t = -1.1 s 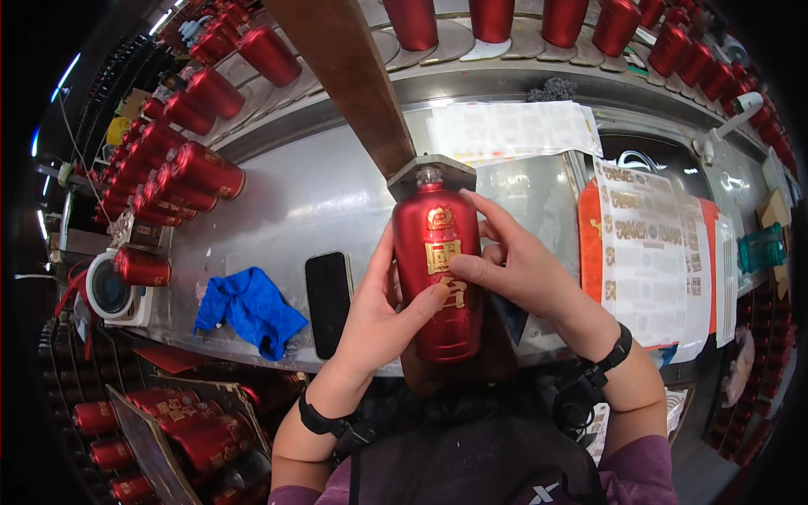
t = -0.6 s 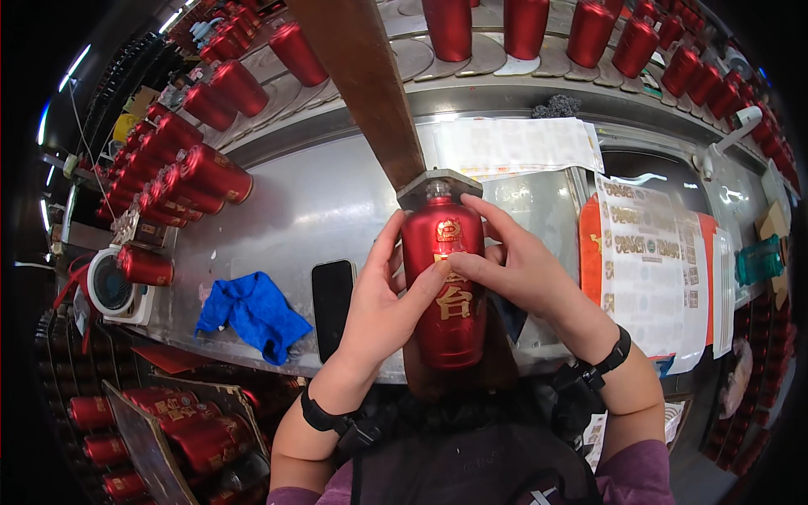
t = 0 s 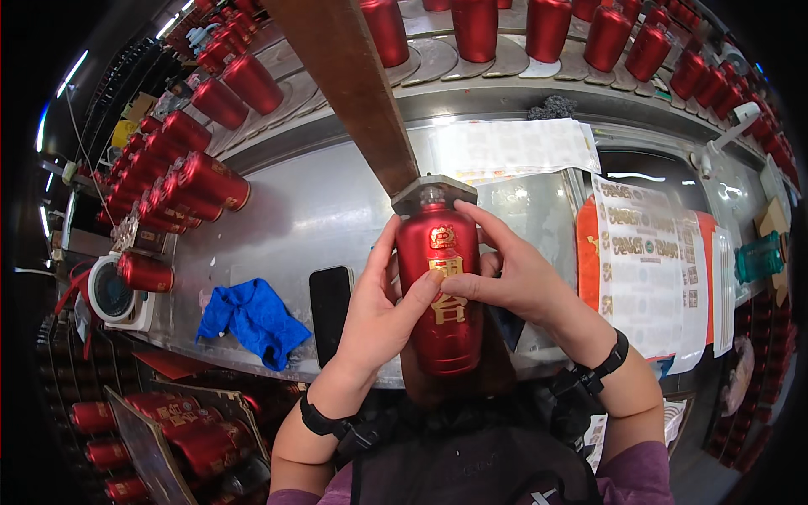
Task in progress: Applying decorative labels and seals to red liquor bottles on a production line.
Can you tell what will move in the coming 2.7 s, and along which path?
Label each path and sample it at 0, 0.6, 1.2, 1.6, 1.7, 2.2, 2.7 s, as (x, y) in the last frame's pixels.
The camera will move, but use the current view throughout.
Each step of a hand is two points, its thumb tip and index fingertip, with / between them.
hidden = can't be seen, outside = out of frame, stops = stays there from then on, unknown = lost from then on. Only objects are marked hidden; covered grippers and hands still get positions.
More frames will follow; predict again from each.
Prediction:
red liquor bottle with gold characters: (441, 284) (438, 287) (470, 283) (482, 266) (482, 266) (449, 276) (439, 285)
right hand: (445, 284)/(460, 215) (443, 295)/(454, 210) (482, 275)/(475, 200) (484, 251)/(476, 203) (487, 249)/(477, 204) (478, 296)/(479, 223) (455, 320)/(467, 231)

